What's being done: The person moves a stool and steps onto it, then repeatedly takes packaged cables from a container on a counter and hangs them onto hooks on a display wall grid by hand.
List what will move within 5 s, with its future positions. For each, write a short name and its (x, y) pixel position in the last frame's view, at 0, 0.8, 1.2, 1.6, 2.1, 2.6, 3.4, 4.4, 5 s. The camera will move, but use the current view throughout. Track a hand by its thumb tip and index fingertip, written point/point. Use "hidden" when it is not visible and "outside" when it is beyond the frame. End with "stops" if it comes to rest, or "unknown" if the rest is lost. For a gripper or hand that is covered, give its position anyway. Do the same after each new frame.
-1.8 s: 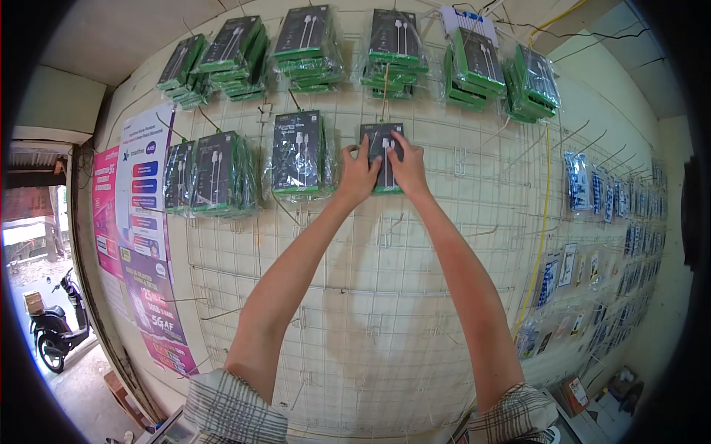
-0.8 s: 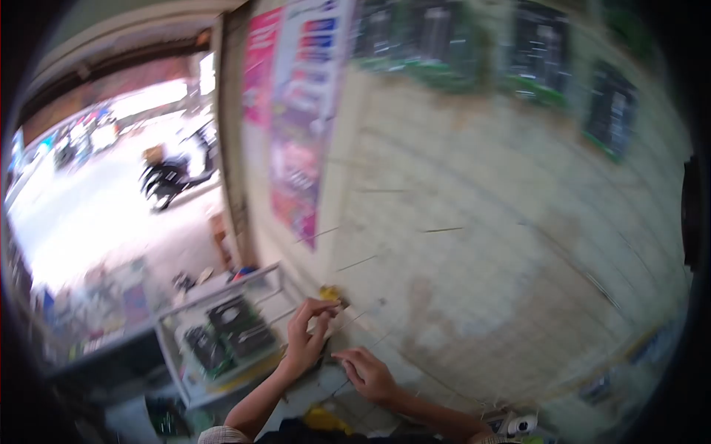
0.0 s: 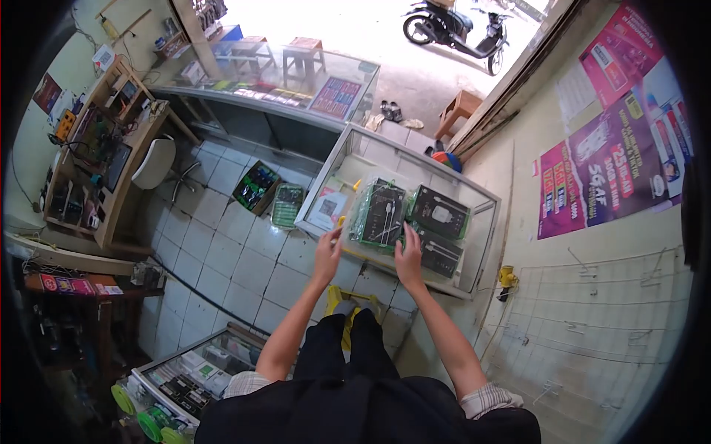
black and green cable package: (382, 212) (388, 219) (523, 260) (609, 392) hidden hidden hidden hidden hidden
left hand: (340, 240)/(339, 228) (371, 241)/(362, 221) (481, 271)/(490, 241) (581, 392)/(615, 337) unknown
right hand: (399, 242)/(407, 223) (398, 232)/(421, 219) (564, 295)/(595, 268) (601, 406)/(619, 416) unknown

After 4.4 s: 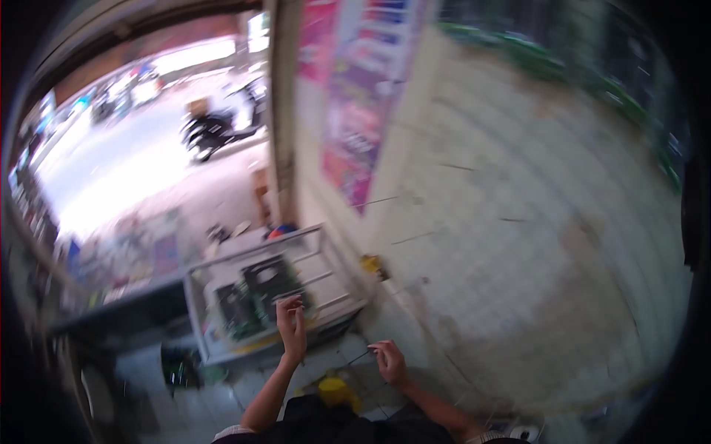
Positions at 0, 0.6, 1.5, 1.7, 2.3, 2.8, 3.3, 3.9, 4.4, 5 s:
black and green cable package: (235, 307) (235, 307) (223, 304) (230, 291) (350, 213) (538, 255) hidden hidden hidden hidden
left hand: (300, 307)/(299, 298) (221, 339)/(212, 332) (221, 324)/(206, 317) (221, 318)/(204, 307) (301, 236)/(279, 208) (531, 263)/(527, 185) unknown
right hand: (380, 350)/(373, 347) (250, 318)/(244, 305) (238, 304)/(240, 286) (239, 263)/(246, 236) (367, 207)/(397, 176) (559, 264)/(597, 245) unknown

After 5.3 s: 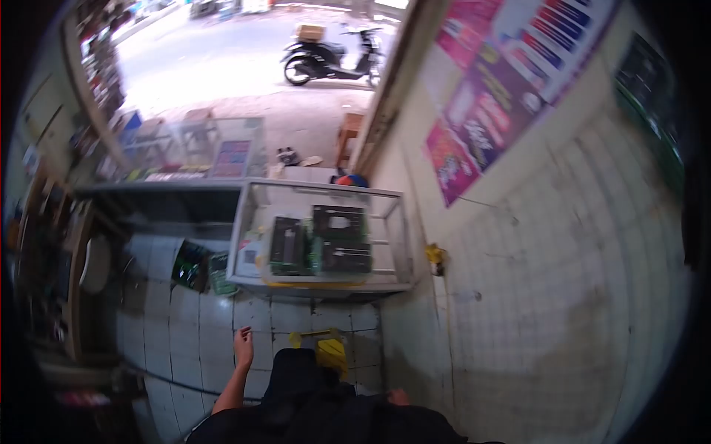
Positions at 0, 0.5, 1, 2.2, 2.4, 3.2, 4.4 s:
black and green cable package: (288, 244) (288, 244) (286, 239) (487, 270) (542, 309) hidden hidden
left hand: (248, 333)/(248, 327) (254, 288)/(252, 279) (279, 257)/(270, 241) (493, 271)/(484, 205) (538, 315)/(548, 260) unknown
right hand: (387, 398)/(387, 392) (317, 270)/(310, 265) (288, 255)/(301, 238) (486, 291)/(513, 276) (536, 333)/(569, 323) unknown

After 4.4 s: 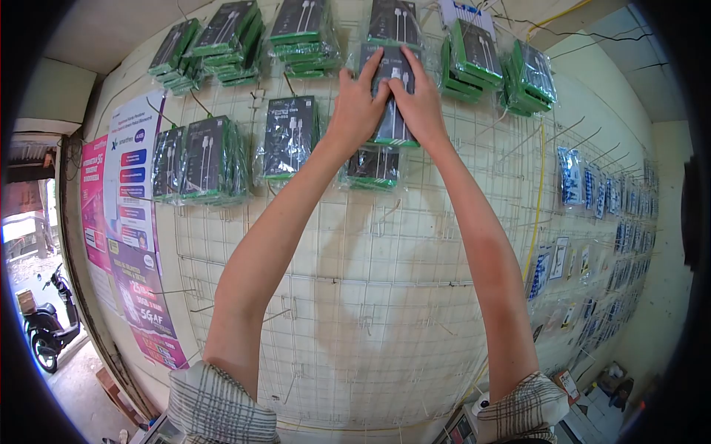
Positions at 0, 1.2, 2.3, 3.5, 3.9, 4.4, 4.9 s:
black and green cable package: (389, 97) (377, 134) stops
black and green cable package: hidden hidden hidden hidden (163, 394) (284, 340) (390, 197)
left hand: (386, 82)/(378, 50) (230, 407)/(230, 397) unknown
right hand: (390, 80)/(407, 47) outside outside outside (178, 401)/(180, 389) (293, 344)/(303, 313) (414, 195)/(418, 159)

